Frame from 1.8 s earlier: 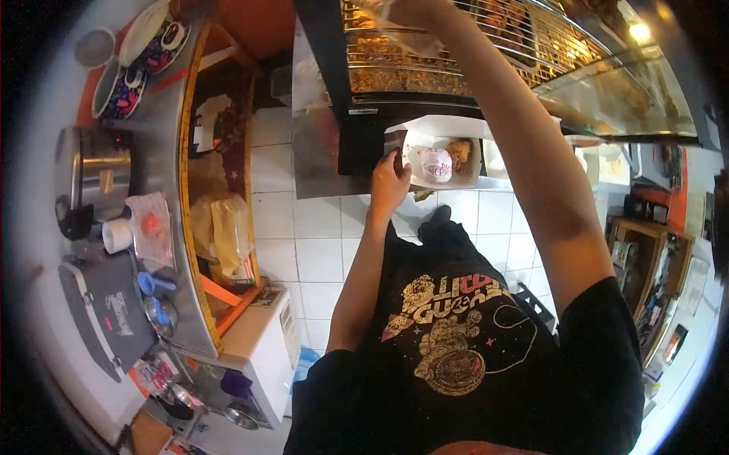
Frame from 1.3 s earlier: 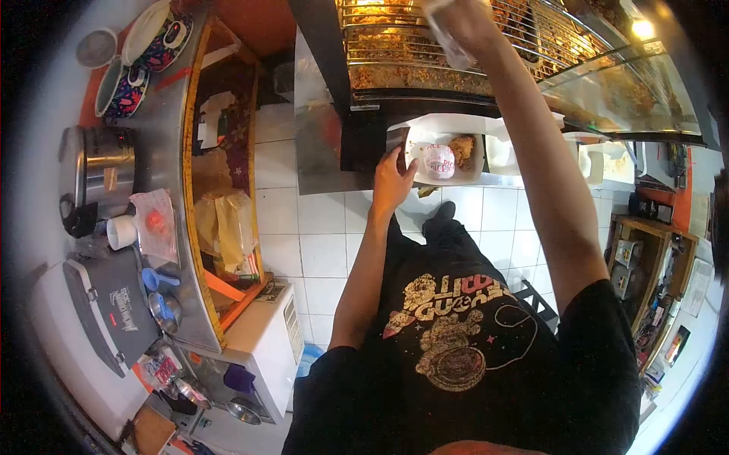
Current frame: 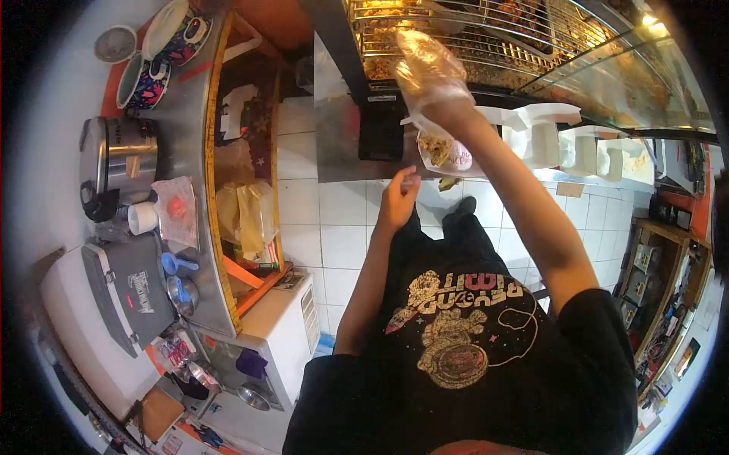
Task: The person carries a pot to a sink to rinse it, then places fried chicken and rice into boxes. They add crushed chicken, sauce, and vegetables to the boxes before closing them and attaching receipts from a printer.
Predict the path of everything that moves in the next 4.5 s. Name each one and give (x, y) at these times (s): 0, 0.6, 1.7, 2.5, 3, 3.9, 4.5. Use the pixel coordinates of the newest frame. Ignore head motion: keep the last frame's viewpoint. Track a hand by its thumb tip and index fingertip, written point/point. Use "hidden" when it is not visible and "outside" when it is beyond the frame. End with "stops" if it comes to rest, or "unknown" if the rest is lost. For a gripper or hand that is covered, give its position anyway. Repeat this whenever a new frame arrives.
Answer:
fried chicken piece: hidden (397, 36) (672, 155) (541, 136) (400, 17) hidden hidden
large fried chicken piece: hidden hidden hidden hidden hidden (419, 41) (651, 160)
sliding glass warmer door: (627, 85) (627, 85) (639, 81) (640, 85) (640, 85) (640, 85) (570, 67)
left hand: (417, 182)/(412, 171) (379, 228)/(376, 215) (639, 97)/(665, 93) (534, 229)/(519, 213) (436, 284)/(419, 273) (423, 271)/(406, 257) (615, 118)/(627, 101)
right hand: (408, 77)/(405, 58) (411, 65)/(399, 37) (681, 170)/(672, 153) (565, 124)/(545, 118) (409, 32)/(410, 28) (428, 58)/(425, 38) (658, 183)/(637, 140)

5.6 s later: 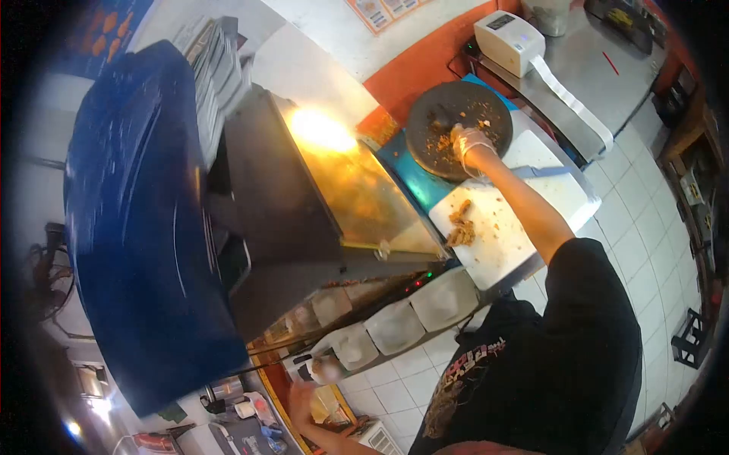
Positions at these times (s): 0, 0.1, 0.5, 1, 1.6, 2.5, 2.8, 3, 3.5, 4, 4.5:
stone pestle: (440, 116) (440, 116) (434, 116) (464, 125) (452, 112) (460, 133) (457, 134) (446, 125) (448, 115) (474, 122) (486, 115)
left hand: (305, 386)/(302, 379) (330, 401)/(328, 394) (387, 420)/(382, 418) (404, 407)/(398, 406) (424, 415)/(415, 413) (436, 414)/(434, 410) (434, 407)/(432, 404) (437, 407)/(430, 402) (445, 413)/(442, 411) (442, 406)/(441, 405) (441, 404)/(440, 403)
right hand: (456, 139)/(458, 123) (449, 120)/(446, 107) (445, 125)/(430, 116) (452, 125)/(455, 104) (444, 130)/(452, 124) (451, 127)/(455, 124) (450, 131)/(448, 125) (443, 124)/(446, 124) (447, 123)/(454, 123) (459, 123)/(473, 122) (453, 153)/(463, 125)

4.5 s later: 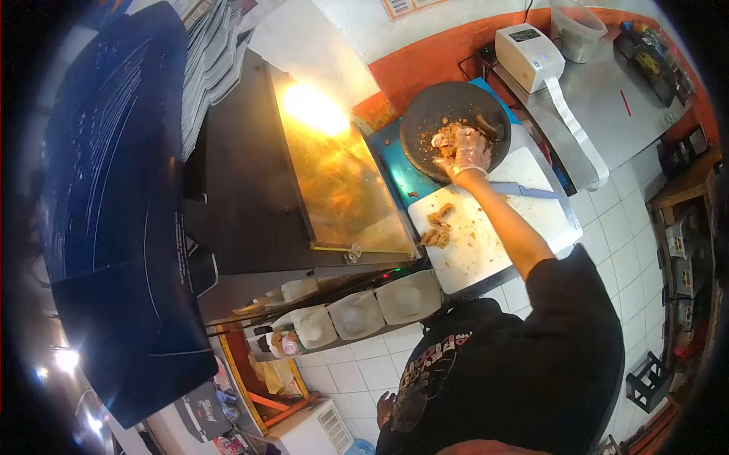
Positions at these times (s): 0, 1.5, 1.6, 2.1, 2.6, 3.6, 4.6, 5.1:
large fried chicken piece: (453, 142) (463, 242) (439, 279) (321, 335) (318, 323) stops
left hand: (392, 395)/(391, 393) (368, 390)/(365, 385) (370, 395)/(367, 390) (378, 427)/(378, 422) (380, 429)/(379, 423) (381, 417)/(381, 410) (374, 411)/(371, 406) (407, 350)/(386, 332)
right hand: (445, 155)/(462, 130) (475, 235)/(455, 225) (446, 279)/(421, 273) (305, 337)/(301, 323) (328, 350)/(322, 341) (447, 293)/(446, 289) (342, 342)/(345, 335) (414, 309)/(428, 277)

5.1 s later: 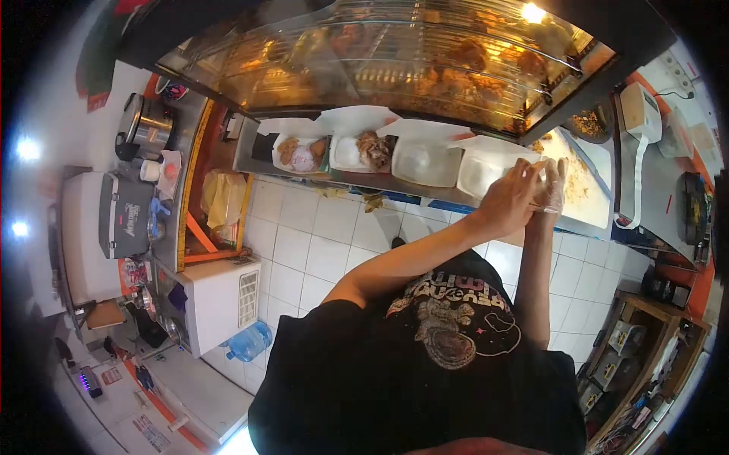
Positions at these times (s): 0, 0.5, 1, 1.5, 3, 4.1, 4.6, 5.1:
takeaway box with wrapped rice: (301, 154) (301, 154) (301, 154) (301, 154) (295, 152) (233, 237) (425, 237) (583, 226)
takeaway box with plain rice: (362, 152) (362, 152) (362, 152) (362, 152) (367, 155) (329, 191) (516, 277) (598, 323)
white paper receipt: outside outside outside outside hidden hidden hidden (557, 241)
white paper receipt: hidden outside outside outside hidden (360, 216) (523, 318) (578, 352)
left hand: (532, 203)/(541, 168) (584, 183)/(593, 161) (428, 131)/(424, 114) outside (274, 157)/(275, 163) (221, 250)/(227, 248) (406, 203)/(386, 186) (591, 213)/(575, 200)
right hand: (551, 171)/(554, 161) (592, 205)/(601, 194) (572, 130)/(576, 115) (514, 104)/(503, 76) (386, 167)/(392, 173) (362, 195)/(355, 199) (533, 302)/(529, 300) (590, 355)/(589, 346)

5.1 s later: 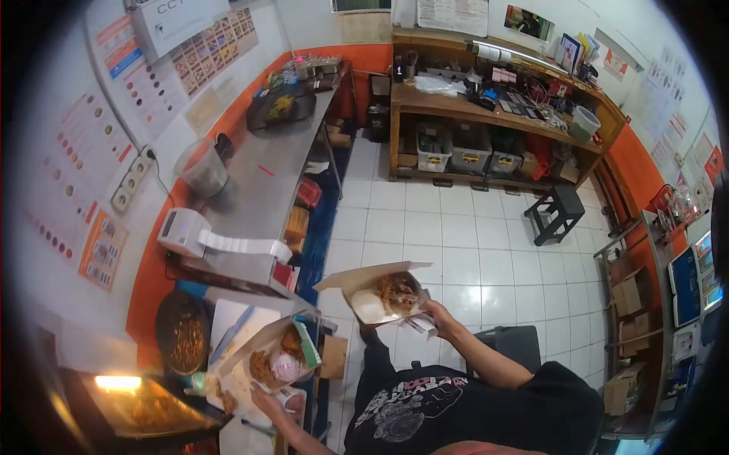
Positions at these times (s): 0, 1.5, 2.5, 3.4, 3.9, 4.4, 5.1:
takeaway box with wrapped rice: (277, 362) (242, 189) stops
takeaway box with plain rice: (385, 297) (265, 153) stops
white paper receipt: (292, 400) (253, 199) (284, 189) (267, 191) stops
white paper receipt: (419, 324) (297, 141) (288, 147) stops
small bag of greens: hidden hidden hidden hidden hidden (190, 169) (233, 188)
small bag of greens: hidden hidden hidden hidden hidden (194, 169) (256, 146)
left hand: (251, 383)/(252, 384) (257, 169)/(253, 171) (270, 167)/(267, 167) (255, 193)/(250, 190) (248, 189)/(241, 191) (240, 188)/(233, 190) (232, 182)/(225, 180)
right hand: (421, 308)/(412, 308) (287, 140)/(288, 137) (277, 158)/(278, 158) (252, 163)/(248, 170) (205, 176)/(201, 180) (192, 157)/(189, 159) (263, 135)/(252, 135)

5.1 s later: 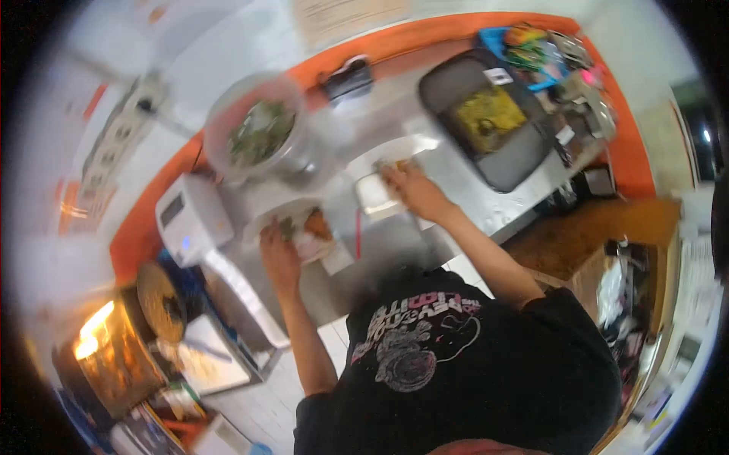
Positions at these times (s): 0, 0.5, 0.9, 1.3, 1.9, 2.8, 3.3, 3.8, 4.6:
sauce sachet: hidden hidden hidden hidden hidden (580, 54) (523, 189) (363, 247) (417, 194)
sauce sachet: hidden hidden hidden hidden hidden (557, 72) (503, 187) (446, 222) hidden
left hand: (284, 242)/(278, 222) (386, 236)/(377, 221) (485, 259)/(461, 248) (506, 249)/(481, 243) (515, 221)/(489, 211) (529, 199)/(509, 184) (475, 208)/(465, 201) (342, 247)/(333, 246) (530, 196)/(522, 191)
right hand: (404, 188)/(388, 169) (550, 82)/(544, 80) (531, 38)/(529, 38) (513, 39)/(513, 38) (516, 43)/(513, 40) (559, 67)/(556, 68) (499, 181)/(493, 177) (441, 226)/(431, 220) (559, 87)/(557, 85)

